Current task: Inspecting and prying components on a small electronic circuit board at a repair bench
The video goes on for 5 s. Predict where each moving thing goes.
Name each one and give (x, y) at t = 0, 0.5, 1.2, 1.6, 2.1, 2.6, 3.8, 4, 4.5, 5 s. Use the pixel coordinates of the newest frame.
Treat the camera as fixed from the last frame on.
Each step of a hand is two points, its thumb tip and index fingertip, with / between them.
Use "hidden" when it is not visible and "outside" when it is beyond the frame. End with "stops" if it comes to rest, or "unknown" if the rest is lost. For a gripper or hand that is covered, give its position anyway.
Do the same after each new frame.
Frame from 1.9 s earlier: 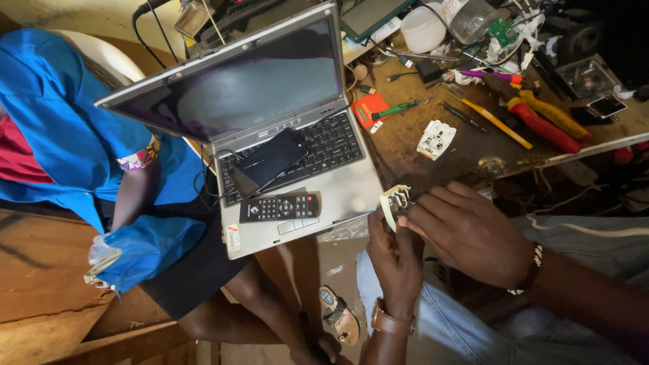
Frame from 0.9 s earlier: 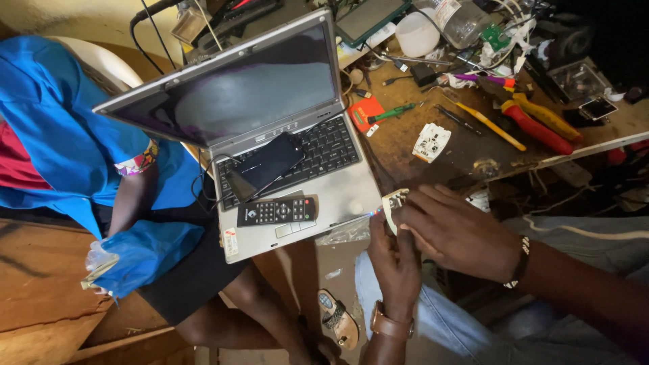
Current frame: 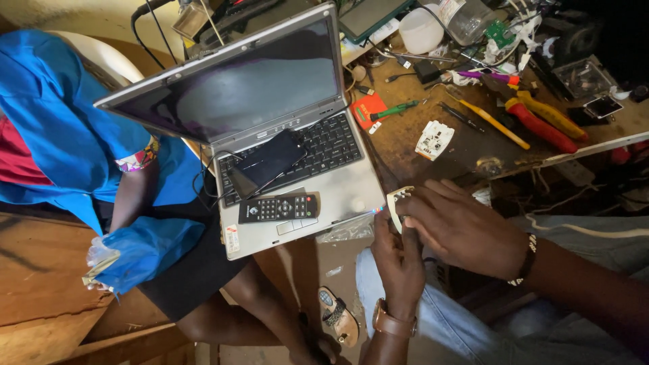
opened white plug adapter: (399, 206) (400, 206) (407, 206) (407, 202) (415, 200) (422, 201) (420, 202) (426, 212) (418, 218) (403, 226)
left hand: (406, 221)/(404, 209) (417, 222)/(398, 200) (421, 222)/(404, 202) (426, 222)/(405, 204) (422, 230)/(404, 211) (409, 220)/(409, 217) (406, 215)/(409, 218) (408, 216)/(416, 211) (395, 217)/(398, 209) (391, 211)/(397, 209)
right hand: (409, 225)/(399, 218) (417, 215)/(410, 206) (426, 210)/(422, 207) (454, 184)/(444, 193) (421, 229)/(408, 173) (431, 206)/(412, 193) (415, 235)/(431, 191) (440, 243)/(445, 203) (431, 224)/(421, 204) (415, 230)/(402, 223)

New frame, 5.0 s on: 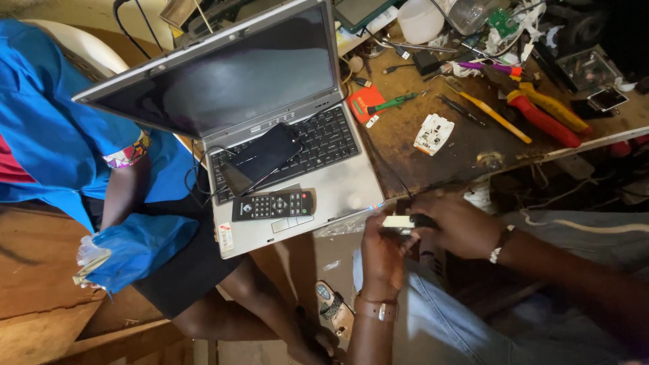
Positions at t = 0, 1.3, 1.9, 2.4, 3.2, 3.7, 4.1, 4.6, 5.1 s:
opened white plug adapter: (401, 222) (402, 210) (402, 210) (405, 206) (416, 188) (451, 156) (445, 157) (445, 165) (453, 166)
left hand: (388, 207)/(394, 204) (389, 203)/(396, 207) (393, 206)/(402, 204) (391, 203)/(403, 204) (408, 209)/(395, 209) (436, 195)/(412, 150) (443, 167)/(435, 140) (444, 185)/(443, 150) (444, 185)/(450, 152)
right hand: (413, 226)/(400, 218) (412, 214)/(409, 195) (411, 218)/(405, 198) (404, 199)/(404, 195) (424, 169)/(418, 168) (472, 147)/(467, 150) (457, 149)/(451, 146) (470, 126)/(480, 133) (457, 126)/(456, 126)

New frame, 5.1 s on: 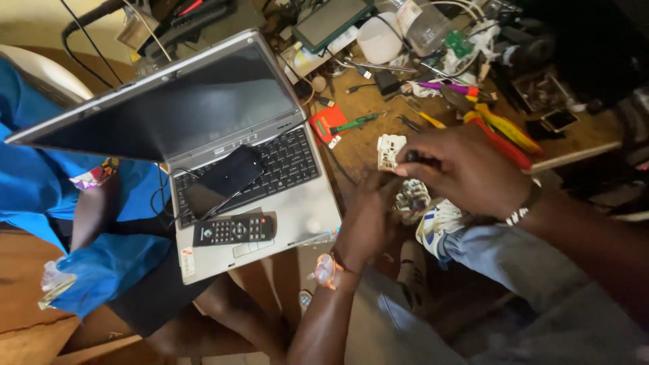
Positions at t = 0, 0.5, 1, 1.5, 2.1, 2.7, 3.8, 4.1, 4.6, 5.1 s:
small black-handled screwdriver: (414, 157) (411, 166) (410, 172) (414, 170) (413, 176) (405, 176) hidden hidden hidden hidden
left hand: (403, 215)/(408, 182) (404, 217)/(405, 178) (397, 219)/(412, 178) (414, 215)/(413, 186) (398, 216)/(406, 195) (399, 213)/(413, 188) (410, 205)/(407, 188) (406, 207)/(407, 168) (397, 207)/(401, 196) (408, 204)/(406, 170)
right hand: (401, 167)/(402, 167) (398, 174)/(398, 179) (400, 179)/(399, 182) (401, 179)/(402, 185) (400, 184)/(402, 188) (405, 190)/(402, 159) (389, 186)/(382, 175) (410, 200)/(389, 178) (401, 184)/(410, 171) (398, 184)/(396, 177)

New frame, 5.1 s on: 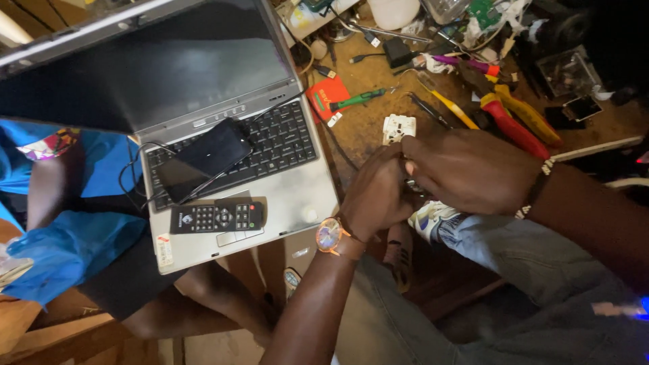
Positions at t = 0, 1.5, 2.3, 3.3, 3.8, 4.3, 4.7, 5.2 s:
opened white plug adapter: (415, 186) (425, 182) hidden (424, 182) (421, 160) (428, 152) (464, 174) (467, 157)
small black-handled screwdriver: hidden hidden hidden (441, 152) (481, 107) (479, 122) (488, 112) (493, 112)
left hand: (417, 193)/(419, 156) (409, 190)/(409, 176) (415, 188)/(413, 174) (422, 202)/(432, 154) (411, 155)/(414, 152) (443, 166)/(428, 154) (477, 187)/(463, 156) (468, 161)/(461, 138)
right hand: (411, 172)/(409, 164) (412, 194)/(409, 170) (414, 189)/(413, 172) (449, 167)/(436, 152) (496, 110)/(469, 94) (479, 155)/(453, 111) (492, 141)/(472, 110) (492, 140)/(485, 116)

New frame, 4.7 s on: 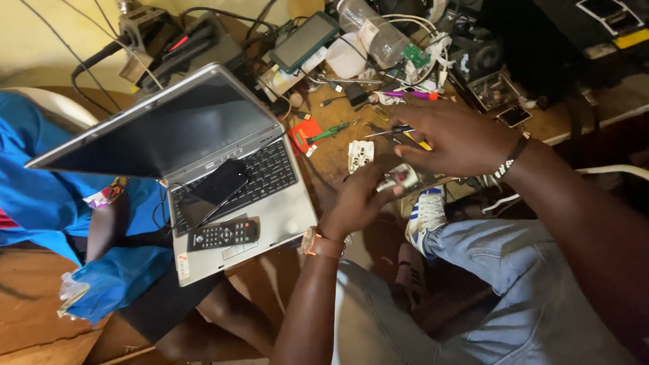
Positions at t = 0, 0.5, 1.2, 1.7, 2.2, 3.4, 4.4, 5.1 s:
opened white plug adapter: (399, 179) (397, 166) (430, 175) (433, 176) (433, 180) (430, 181) stops
small black-handled screwdriver: (396, 130) (397, 129) (404, 127) (424, 142) (439, 153) hidden hidden hidden
left hand: (407, 188)/(398, 166) (404, 169)/(402, 153) (432, 175)/(431, 153) (443, 192)/(436, 159) (439, 191)/(433, 158) (436, 195)/(435, 161) (436, 197)/(436, 163) (431, 198)/(431, 168)
right hand: (402, 150)/(386, 130) (399, 149)/(394, 133) (408, 146)/(397, 130) (455, 150)/(453, 151) (436, 163)/(435, 159) (427, 156)/(427, 153) (433, 158)/(417, 144) (427, 167)/(414, 149)

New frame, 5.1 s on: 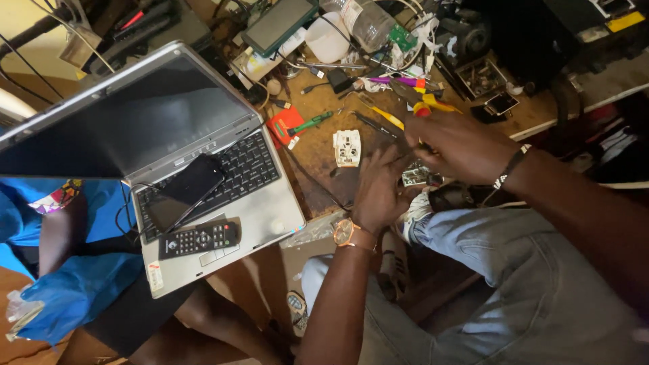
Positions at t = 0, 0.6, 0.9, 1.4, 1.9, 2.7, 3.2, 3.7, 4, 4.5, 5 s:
opened white plug adapter: (419, 174) (418, 173) (415, 175) (415, 174) (416, 174) (414, 174) (414, 174) (417, 171) (360, 211) (289, 246) (271, 253)
small black-handled screwdriver: hidden hidden hidden hidden hidden hidden hidden (445, 122) (409, 176) (346, 235) (303, 265)
left hand: (423, 190)/(422, 157) (416, 189)/(420, 165) (422, 190)/(419, 158) (421, 190)/(418, 157) (418, 190)/(416, 159) (423, 187)/(420, 155) (420, 187)/(417, 155) (423, 187)/(416, 152) (345, 228)/(348, 209) (271, 255)/(290, 208) (249, 257)/(283, 222)
right hand: (420, 157)/(406, 138) (413, 163)/(404, 132) (416, 158)/(403, 135) (420, 154)/(392, 117) (420, 149)/(395, 123) (411, 168)/(401, 143) (403, 167)/(393, 135) (429, 130)/(424, 117) (408, 185)/(399, 161) (348, 243)/(329, 231) (290, 267)/(295, 268)

